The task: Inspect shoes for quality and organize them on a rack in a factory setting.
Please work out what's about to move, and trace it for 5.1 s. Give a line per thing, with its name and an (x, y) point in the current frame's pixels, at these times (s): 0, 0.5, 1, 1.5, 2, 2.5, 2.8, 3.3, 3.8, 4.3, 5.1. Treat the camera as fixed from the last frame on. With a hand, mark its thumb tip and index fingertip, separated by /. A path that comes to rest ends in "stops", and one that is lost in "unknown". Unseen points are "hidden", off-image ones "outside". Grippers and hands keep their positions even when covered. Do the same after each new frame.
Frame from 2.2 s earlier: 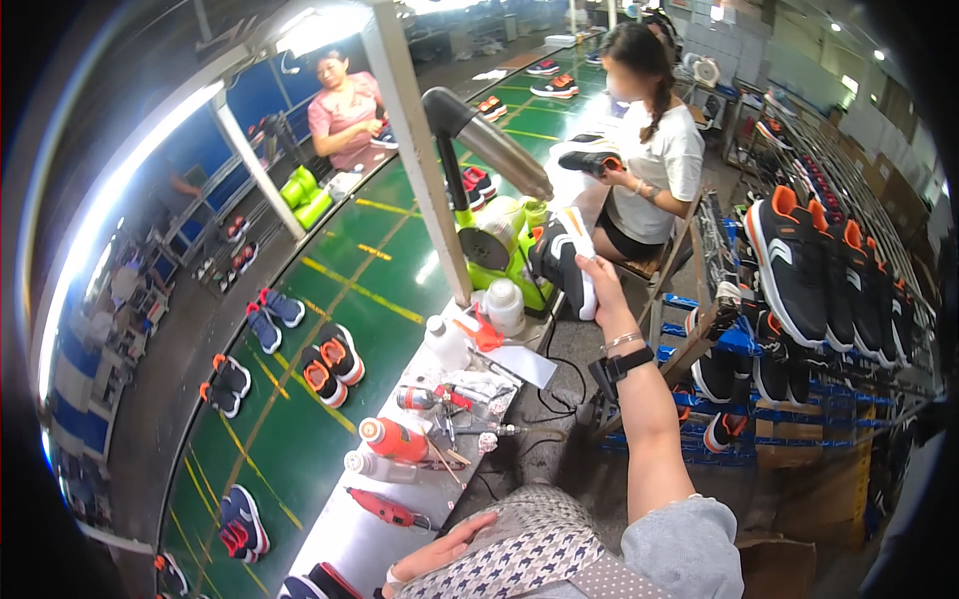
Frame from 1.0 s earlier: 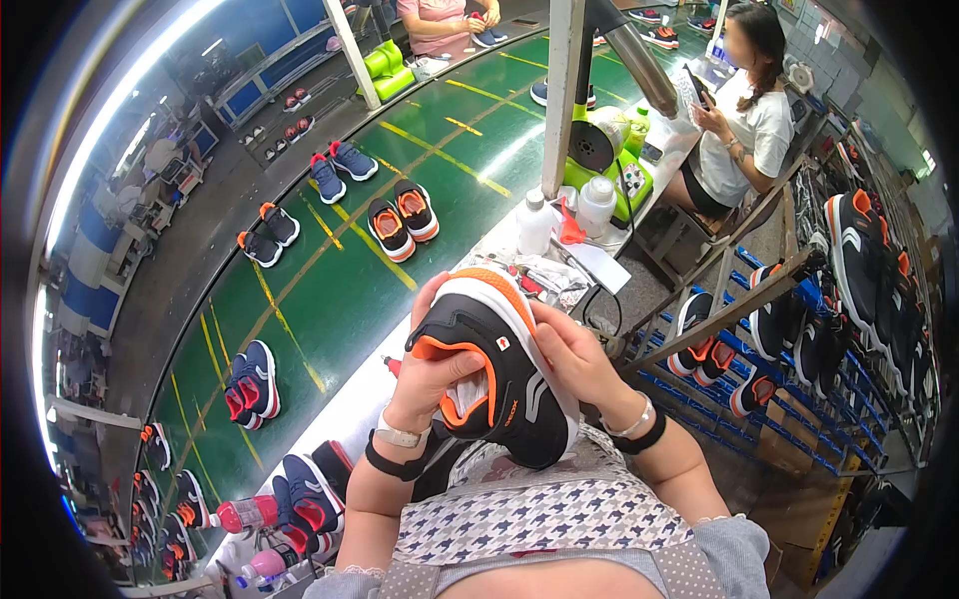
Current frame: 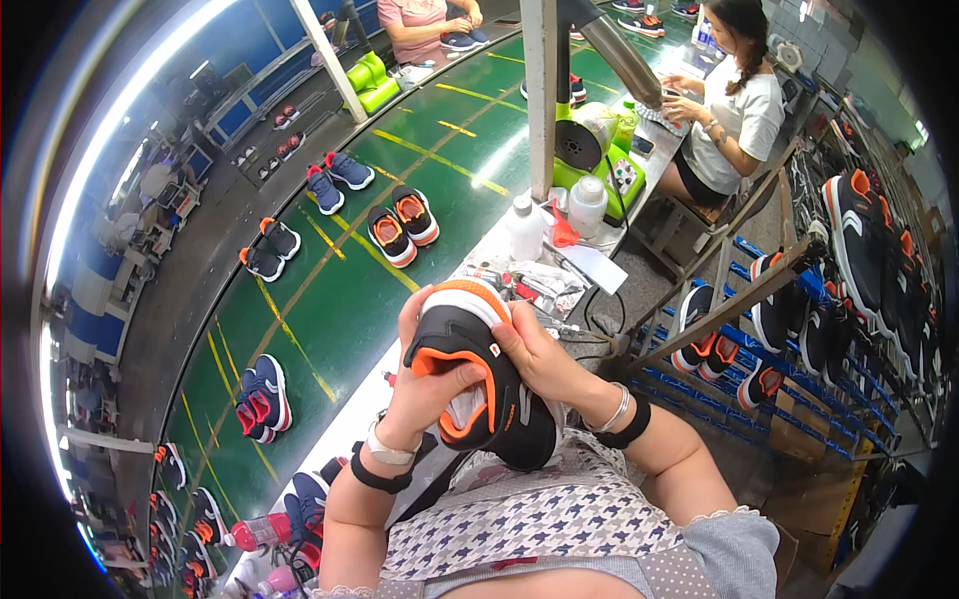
black and orange sneaker: (482, 374) (489, 370) (497, 377) (502, 384) (508, 382) (510, 391) (510, 396) (519, 401) (528, 416) (530, 411) (462, 431)
left hand: (486, 370)/(427, 287) (472, 370)/(434, 284) (463, 357)/(462, 338) (473, 353)/(476, 340) (470, 354)/(475, 342) (476, 365)/(483, 343) (477, 363)/(480, 357) (491, 385)/(499, 366) (513, 387)/(522, 370) (508, 391)/(521, 377) (416, 423)/(399, 416)
right hand: (498, 327)/(492, 317) (551, 304)/(498, 323) (514, 332)/(509, 293) (545, 309)/(514, 315) (551, 299)/(535, 300) (526, 327)/(511, 302) (517, 341)/(516, 324) (555, 306)/(530, 303) (526, 334)/(528, 314) (597, 331)/(563, 343) (580, 370)/(577, 367)

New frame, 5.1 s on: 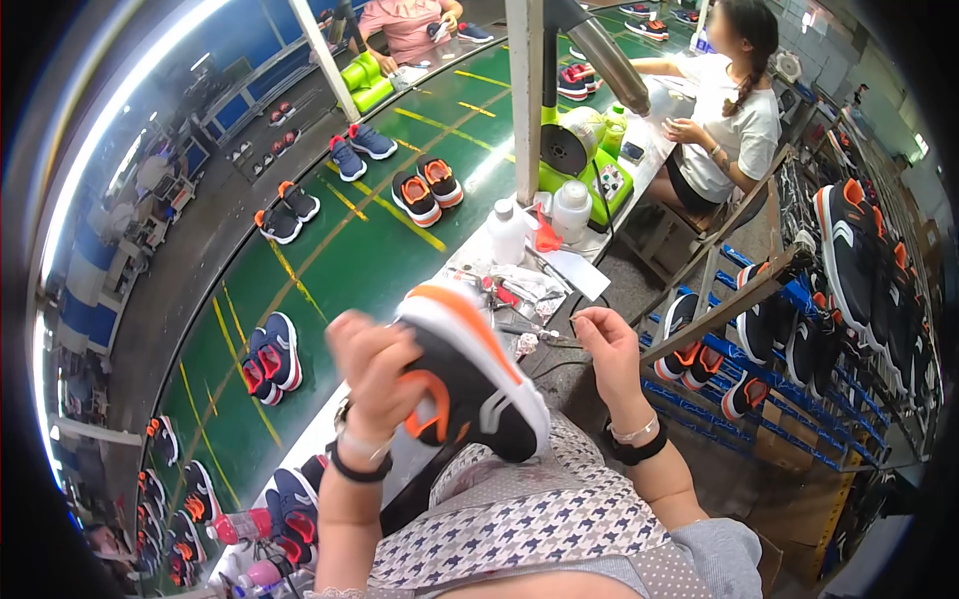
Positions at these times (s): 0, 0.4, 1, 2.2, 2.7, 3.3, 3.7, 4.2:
black and orange sneaker: (468, 374) (217, 466) (379, 451) (370, 435) (365, 431) (354, 435) (358, 433) (360, 430)
black and orange sneaker: (745, 397) (745, 397) (745, 397) (745, 397) (745, 397) (739, 380) (736, 391) (714, 408)
left hand: (423, 367)/(407, 357) (229, 517)/(226, 505) (389, 478)/(389, 483) (395, 477)/(388, 467) (395, 471)/(378, 459) (385, 468)/(370, 453) (385, 471)/(363, 453) (392, 466)/(377, 453)
right hand: (577, 328)/(574, 326) (523, 346)/(524, 346) (524, 337)/(529, 336) (594, 470)/(590, 475) (648, 398)/(648, 397) (716, 397)/(728, 391) (709, 399)/(711, 398) (676, 426)/(681, 427)

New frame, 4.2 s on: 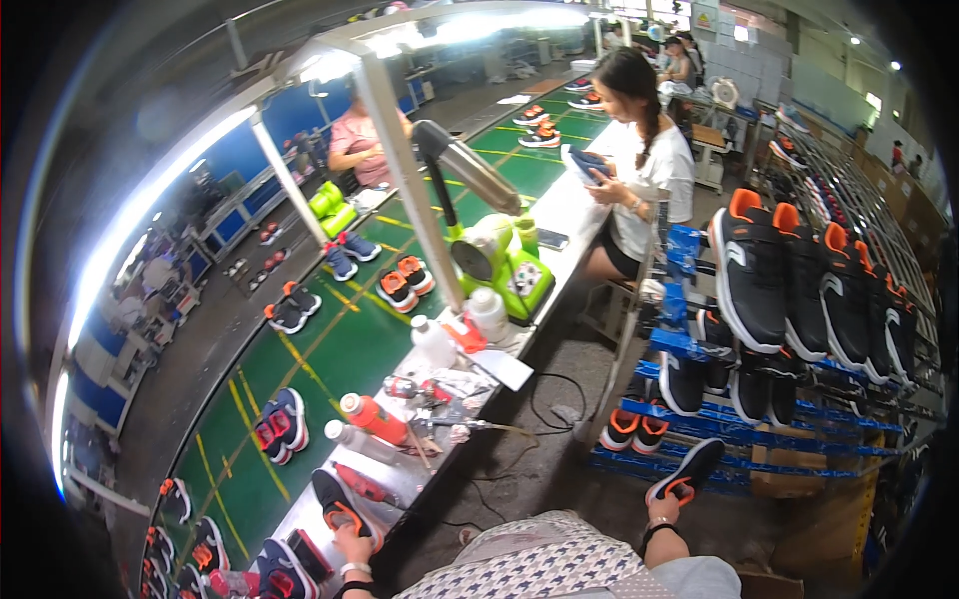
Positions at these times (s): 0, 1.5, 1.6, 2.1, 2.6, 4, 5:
black and orange sneaker: (345, 509) (324, 505) (330, 501) (346, 505) (306, 521) (212, 473) (247, 470)
black and orange sneaker: (686, 473) (614, 512) (609, 505) (572, 496) (458, 511) (222, 448) (255, 444)
left hand: (371, 540)/(359, 530) (375, 522)/(358, 512) (375, 519)/(359, 511) (369, 516)/(350, 507) (365, 528)/(346, 518) (239, 475)/(240, 461) (289, 499)/(271, 481)
right hand: (655, 496)/(664, 496) (621, 498)/(624, 501) (616, 494)/(619, 495) (595, 483)/(596, 489) (521, 467)/(527, 473) (418, 516)/(426, 507) (602, 459)/(612, 443)

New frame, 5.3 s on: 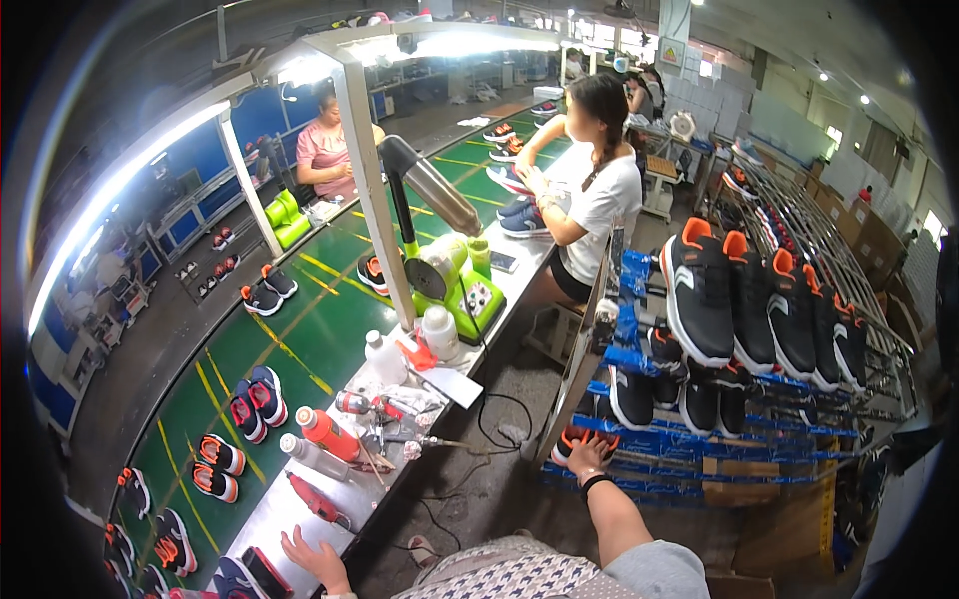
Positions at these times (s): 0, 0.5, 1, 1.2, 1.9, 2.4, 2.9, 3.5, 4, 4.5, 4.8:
black and orange sneaker: (568, 445) (584, 436) (546, 520) (514, 516) (411, 474) (409, 475) (410, 509) (394, 515) (403, 509) (400, 505) (425, 496)
left hand: (320, 545)/(298, 526) (343, 546)/(322, 528) (439, 508)/(441, 497) (463, 479)/(478, 455) (399, 482)/(379, 453) (396, 481)/(380, 460) (411, 540)/(363, 485) (408, 555)/(403, 568) (391, 534)/(342, 476) (393, 572)/(362, 468) (413, 548)/(377, 458)
right hand: (581, 446)/(585, 441) (581, 451)/(593, 443) (548, 503)/(550, 499) (537, 485)/(545, 486) (480, 481)/(453, 468) (452, 547)/(457, 475) (462, 549)/(458, 491) (524, 545)/(473, 502) (501, 550)/(479, 500) (492, 556)/(470, 492) (482, 545)/(475, 495)

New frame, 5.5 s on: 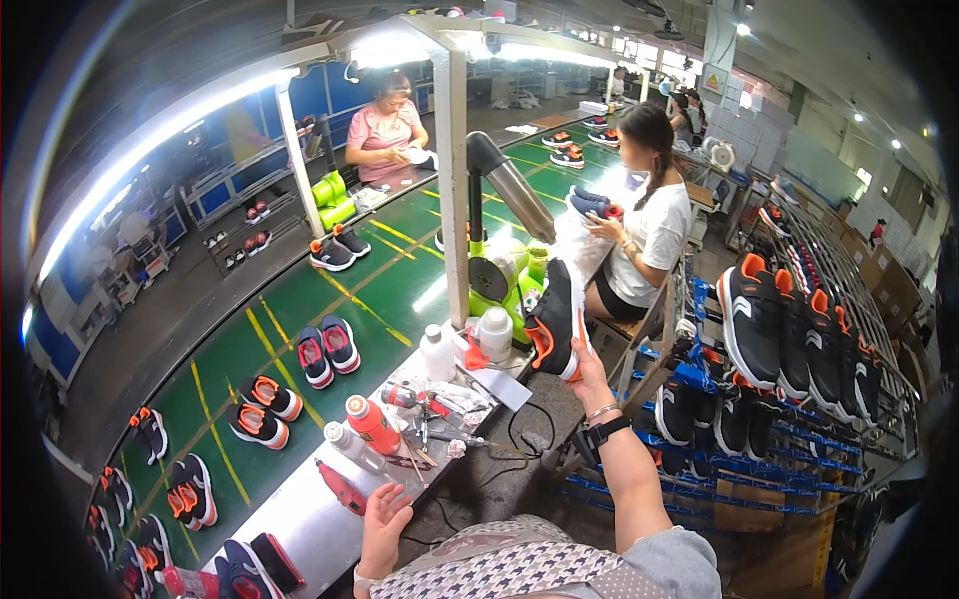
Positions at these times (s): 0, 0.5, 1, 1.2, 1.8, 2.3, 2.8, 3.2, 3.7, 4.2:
black and orange sneaker: (556, 319) (556, 315) (518, 428) (526, 425) (508, 486) (519, 500) (534, 497) (528, 496) (529, 505) (524, 498)
left hand: (414, 514)/(395, 485) (422, 519)/(400, 490) (503, 491)/(469, 424) (516, 493)/(481, 430) (478, 529)/(459, 477) (490, 550)/(464, 494) (503, 551)/(478, 496) (495, 550)/(469, 491) (504, 553)/(479, 499) (498, 544)/(467, 492)
right hand: (574, 341)/(571, 339) (574, 337)/(569, 333) (556, 461)/(545, 432) (545, 499)/(548, 454) (586, 416)/(557, 409) (574, 416)/(551, 425) (586, 413)/(561, 424) (592, 410)/(561, 424) (574, 422)/(565, 431) (568, 441)/(563, 423)

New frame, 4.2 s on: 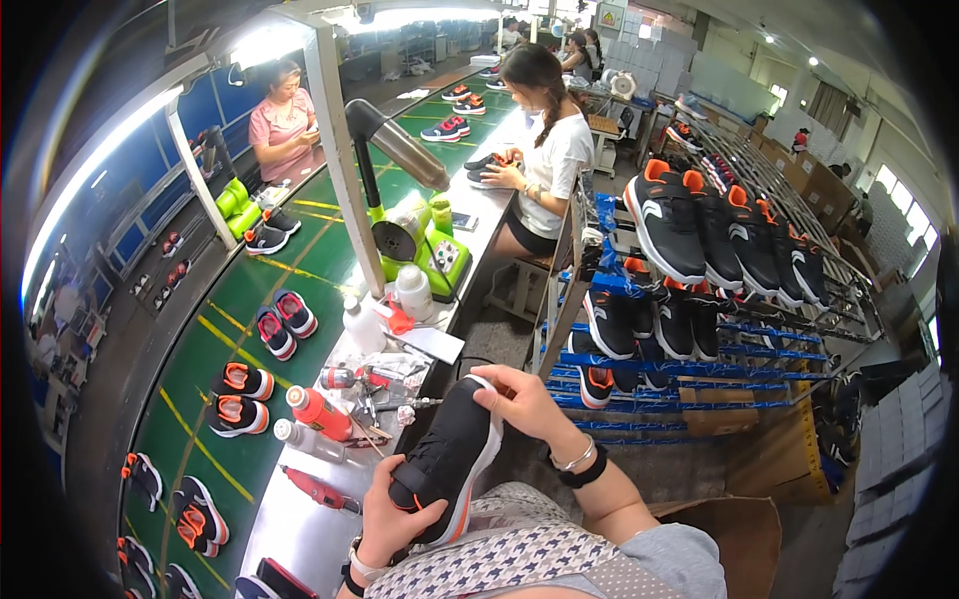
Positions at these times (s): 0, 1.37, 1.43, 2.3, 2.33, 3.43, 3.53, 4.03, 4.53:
black and orange sneaker: (453, 457) (465, 462) (462, 467) (445, 465) (442, 465) (240, 556) (232, 564) (229, 561) (237, 536)
left hand: (442, 505)/(401, 460) (454, 504)/(415, 460) (452, 510)/(412, 467) (440, 508)/(400, 467) (437, 508)/(398, 467) (260, 558)/(264, 522) (251, 565)/(256, 526) (250, 571)/(267, 535) (287, 538)/(285, 516)
right hand: (480, 393)/(476, 374) (511, 413)/(515, 404) (505, 414)/(509, 404) (520, 414)/(518, 400) (521, 414)/(520, 399) (423, 404)/(415, 391) (419, 402)/(413, 390) (419, 407)/(413, 395) (450, 412)/(444, 400)

